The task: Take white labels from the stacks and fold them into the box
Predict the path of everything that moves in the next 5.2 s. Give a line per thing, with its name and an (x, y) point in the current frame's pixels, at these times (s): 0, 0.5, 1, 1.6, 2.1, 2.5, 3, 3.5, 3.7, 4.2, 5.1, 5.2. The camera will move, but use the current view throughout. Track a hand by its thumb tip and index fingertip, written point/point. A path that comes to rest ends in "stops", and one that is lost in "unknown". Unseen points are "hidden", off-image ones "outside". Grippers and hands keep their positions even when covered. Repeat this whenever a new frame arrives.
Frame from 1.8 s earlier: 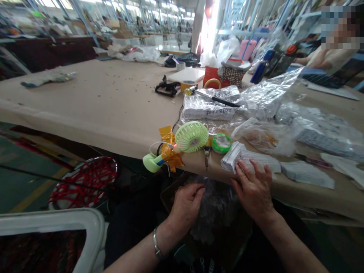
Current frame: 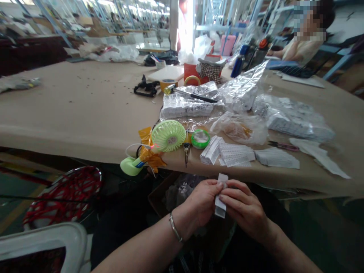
white label bunch: (221, 196) (217, 200) (214, 203) (211, 206) (210, 208) (213, 226) (209, 227) (205, 223) (204, 224) (202, 219) (185, 179) (185, 179)

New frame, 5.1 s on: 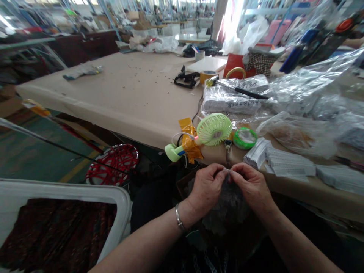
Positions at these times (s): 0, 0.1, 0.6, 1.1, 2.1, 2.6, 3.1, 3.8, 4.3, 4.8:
white label bunch: hidden hidden hidden hidden (265, 157) (262, 164) (254, 194) (255, 202) (258, 203) (263, 206)
left hand: (226, 172)/(229, 175) (226, 170)/(229, 175) (226, 167)/(229, 172) (225, 167)/(228, 172) (219, 187)/(223, 189) (245, 191)/(246, 198) (261, 182)/(263, 186) (261, 190)/(264, 194) (263, 190)/(267, 195) (277, 196)/(275, 199)
right hand: (230, 172)/(230, 176) (230, 171)/(230, 175) (230, 169)/(230, 172) (230, 169)/(230, 173) (266, 170)/(266, 164) (268, 176)/(262, 174) (281, 189)/(282, 175) (294, 178)/(291, 178) (313, 187)/(309, 180) (268, 214)/(259, 212)

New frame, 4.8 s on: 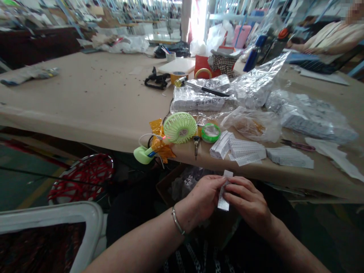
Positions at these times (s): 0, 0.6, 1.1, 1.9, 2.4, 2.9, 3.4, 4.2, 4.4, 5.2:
white label bunch: (225, 191) (222, 194) (221, 196) (218, 196) (221, 193) (217, 200) (211, 214) (211, 214) (211, 216) (203, 206)
left hand: (233, 180)/(234, 183) (227, 183)/(229, 186) (227, 185)/(230, 189) (226, 182)/(227, 187) (227, 187)/(226, 195) (222, 198)/(224, 211) (222, 201)/(222, 209) (223, 203)/(222, 214) (223, 205)/(224, 213) (214, 194)/(217, 202)
right hand: (230, 197)/(222, 197) (275, 175)/(291, 159) (292, 179)/(289, 173) (224, 204)/(215, 201) (225, 184)/(225, 186) (219, 190)/(219, 195) (218, 194)/(216, 188) (215, 206)/(205, 190) (218, 210)/(210, 200) (210, 201)/(206, 182)

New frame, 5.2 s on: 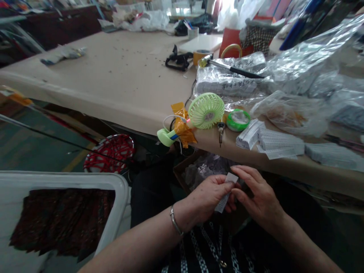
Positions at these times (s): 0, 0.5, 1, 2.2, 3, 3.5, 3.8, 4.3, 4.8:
white label bunch: (226, 193) (219, 189) (219, 168) (218, 153) hidden hidden hidden hidden hidden
white label bunch: hidden hidden hidden hidden hidden (251, 141) (252, 149) (240, 179) (242, 183)
left hand: (241, 183)/(241, 191) (232, 177)/(231, 188) (225, 166)/(225, 180) (217, 149)/(221, 155) (213, 155)/(217, 159) (213, 164)/(214, 170) (234, 165)/(236, 172) (246, 165)/(249, 167) (251, 171)/(254, 173)
right hand: (234, 189)/(230, 171) (229, 180)/(227, 164) (221, 164)/(221, 167) (221, 150)/(221, 153) (231, 161)/(229, 156) (249, 154)/(248, 145) (254, 160)/(250, 158) (270, 166)/(273, 153) (270, 176)/(264, 173)

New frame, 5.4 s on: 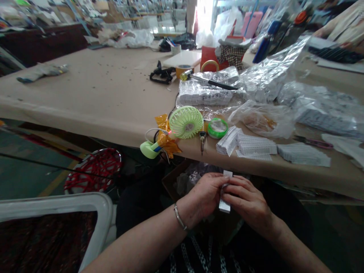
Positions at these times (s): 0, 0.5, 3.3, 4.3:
white label bunch: (226, 192) (225, 194) (225, 197) (217, 212)
right hand: (229, 198)/(223, 199) (281, 173)/(299, 156) (227, 187)/(228, 188) (223, 193)/(224, 196)

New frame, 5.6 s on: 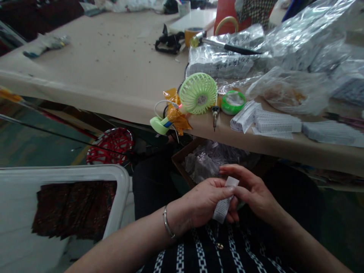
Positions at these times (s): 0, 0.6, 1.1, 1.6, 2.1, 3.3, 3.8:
white label bunch: (225, 199) (225, 204) (221, 195) (214, 183) (212, 145) (213, 137) hidden
left hand: (242, 190)/(240, 202) (242, 195)/(243, 204) (234, 181)/(234, 195) (225, 171)/(226, 185) (209, 142)/(214, 145) (210, 131)/(215, 137) (203, 147)/(208, 152)
right hand: (230, 189)/(224, 172) (233, 195)/(227, 178) (229, 177)/(228, 177) (219, 165)/(220, 170) (214, 141)/(215, 144) (216, 133)/(216, 136) (227, 143)/(224, 137)

